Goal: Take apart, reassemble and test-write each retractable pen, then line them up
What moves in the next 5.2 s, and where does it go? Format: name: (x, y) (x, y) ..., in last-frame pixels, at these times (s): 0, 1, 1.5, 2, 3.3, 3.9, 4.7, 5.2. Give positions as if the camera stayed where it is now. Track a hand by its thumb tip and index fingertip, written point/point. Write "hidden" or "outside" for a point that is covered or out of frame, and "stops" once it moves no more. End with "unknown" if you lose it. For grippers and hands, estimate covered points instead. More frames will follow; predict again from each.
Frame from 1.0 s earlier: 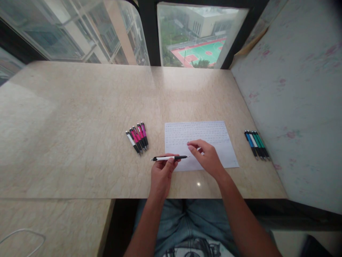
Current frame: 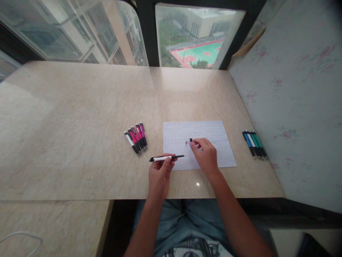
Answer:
white retractable pen barrel: (161, 158) (170, 158) (171, 158) (172, 159) (167, 157) (168, 158) (163, 156) (167, 157)
black lower pen tube: (178, 156) (188, 159) (189, 158) (189, 158) (205, 150) (193, 142) stops
small metal spring: hidden hidden hidden hidden hidden (194, 154) (200, 148) (195, 148)
left hand: (170, 158)/(169, 156) (176, 159)/(176, 157) (177, 159)/(177, 157) (177, 159)/(177, 157) (171, 157)/(171, 157) (173, 158)/(173, 157) (167, 155)/(167, 155) (172, 157)/(172, 156)
right hand: (192, 143)/(192, 143) (190, 162)/(189, 159) (192, 161)/(190, 158) (193, 157)/(193, 165) (208, 152)/(208, 151) (197, 151)/(192, 149) (201, 148)/(200, 149) (200, 148)/(195, 151)

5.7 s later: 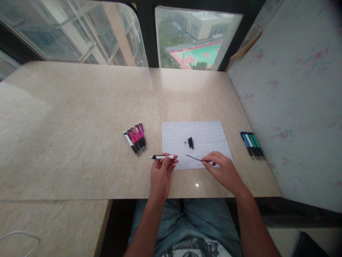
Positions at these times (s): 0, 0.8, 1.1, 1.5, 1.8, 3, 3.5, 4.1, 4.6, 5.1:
white retractable pen barrel: (163, 157) (175, 159) (173, 159) (169, 159) (169, 159) (201, 141) (202, 141) (201, 140) (178, 159) (175, 158)
thin ink refill: (195, 158) (196, 144) stops
small white click piece: hidden hidden (185, 160) (195, 140) hidden hidden hidden hidden hidden (194, 142)
left hand: (168, 157)/(168, 156) (181, 161)/(180, 160) (180, 160)/(179, 160) (175, 160)/(175, 159) (175, 160)/(174, 157) (183, 163)/(182, 161) (178, 164)/(180, 167) (180, 163)/(182, 164) (179, 159)/(180, 159) (175, 159)/(176, 158)
right hand: (204, 162)/(201, 163) (189, 156)/(182, 161) (188, 158)/(184, 159) (199, 143)/(195, 142) (199, 148)/(195, 146) (204, 148)/(206, 146) (212, 152)/(210, 157) (205, 146)/(206, 148) (197, 154)/(194, 154) (197, 145)/(195, 145)

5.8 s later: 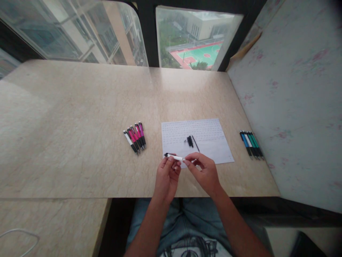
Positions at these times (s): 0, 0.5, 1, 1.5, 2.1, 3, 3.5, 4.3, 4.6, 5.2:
white retractable pen barrel: (174, 157) (174, 157) (172, 157) (167, 155) (167, 156) (166, 155) (165, 155) (164, 155) (166, 155) (162, 155)
thin ink refill: (196, 143) (196, 143) (196, 143) (195, 148) (188, 161) (181, 157) (180, 156) (180, 153) stops
small metal spring: hidden hidden hidden hidden hidden hidden (194, 141) (190, 153) (185, 155) hidden
left hand: (173, 157)/(174, 156) (173, 157)/(174, 157) (172, 157)/(172, 156) (167, 156)/(168, 155) (169, 157)/(168, 155) (166, 156)/(167, 154) (165, 155)/(166, 154) (164, 155)/(165, 155) (167, 156)/(167, 155) (163, 156)/(164, 155)
right hand: (187, 162)/(185, 162) (185, 162)/(184, 163) (199, 149)/(200, 148) (201, 152)/(200, 152) (197, 162)/(194, 164) (198, 146)/(193, 138) (196, 144)/(194, 142) (192, 154)/(192, 154) (186, 157)/(187, 151) (195, 146)/(195, 147)

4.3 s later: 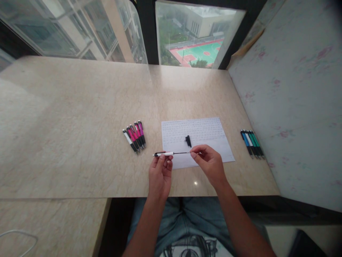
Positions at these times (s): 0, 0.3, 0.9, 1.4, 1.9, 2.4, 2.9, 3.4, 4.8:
white retractable pen barrel: (164, 154) (166, 154) (163, 154) (162, 154) (164, 155) (162, 154) (164, 154) (169, 156) (172, 157)
black lower pen tube: (189, 141) (189, 141) (191, 140) (201, 144) (195, 153) (197, 152) (192, 154) (187, 156) (188, 158)
left hand: (165, 155)/(165, 154) (167, 155)/(167, 154) (163, 155)/(164, 155) (162, 155)/(163, 154) (165, 155)/(165, 154) (164, 155)/(163, 154) (165, 155)/(164, 154) (170, 156)/(169, 155) (174, 158)/(173, 156)
right hand: (192, 154)/(193, 153) (187, 156)/(188, 151) (195, 145)/(195, 146) (208, 150)/(208, 148) (204, 156)/(202, 155) (207, 155)/(205, 154) (203, 156)/(200, 155) (196, 158)/(193, 156) (193, 160)/(193, 159)

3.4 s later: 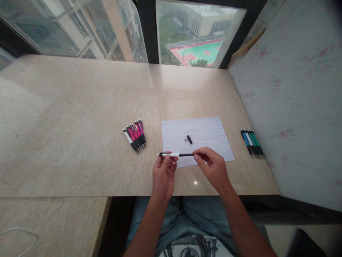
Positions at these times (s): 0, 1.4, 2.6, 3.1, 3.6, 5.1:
white retractable pen barrel: (169, 155) (172, 156) (173, 157) (171, 156) (165, 154) (160, 155)
black rubber grip sleeve: (189, 139) (189, 139) (189, 139) (189, 139) (191, 139) (175, 154)
left hand: (170, 156)/(169, 154) (174, 157)/(173, 156) (174, 157)/(173, 156) (172, 157)/(172, 155) (166, 155)/(165, 154) (161, 155)/(160, 154)
right hand: (196, 157)/(193, 156) (193, 159)/(192, 159) (194, 157)/(195, 165) (192, 157)/(193, 166) (193, 142)/(193, 140) (188, 141)/(185, 139)

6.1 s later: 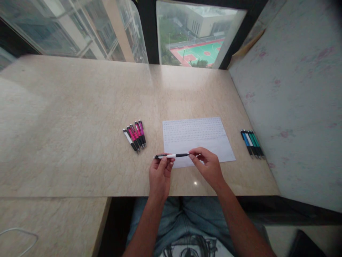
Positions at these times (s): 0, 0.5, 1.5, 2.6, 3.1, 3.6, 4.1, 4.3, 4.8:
white retractable pen barrel: (166, 156) (167, 157) (169, 157) (191, 149) (200, 144) (201, 143) (200, 140) (200, 140) (196, 139)
black rubber grip sleeve: (181, 155) (183, 157) (184, 159) (188, 167) (192, 157) (191, 156) (194, 155) (190, 154) (186, 154)
silver pen tip cone: (189, 154) (191, 157) (190, 159) (186, 174) (187, 164) (187, 162) (191, 160) (187, 159) (182, 160)
left hand: (167, 157)/(166, 156) (168, 157)/(168, 156) (170, 157)/(170, 156) (171, 162)/(171, 161) (165, 162)/(168, 160) (166, 163)/(169, 159) (168, 163)/(173, 157) stops
right hand: (191, 156)/(189, 155) (193, 154)/(191, 163) (192, 157)/(192, 164) (188, 162)/(195, 139) (195, 153)/(206, 136) (195, 151)/(208, 135) (195, 148)/(203, 138) (193, 148)/(209, 131) (188, 148)/(197, 135)

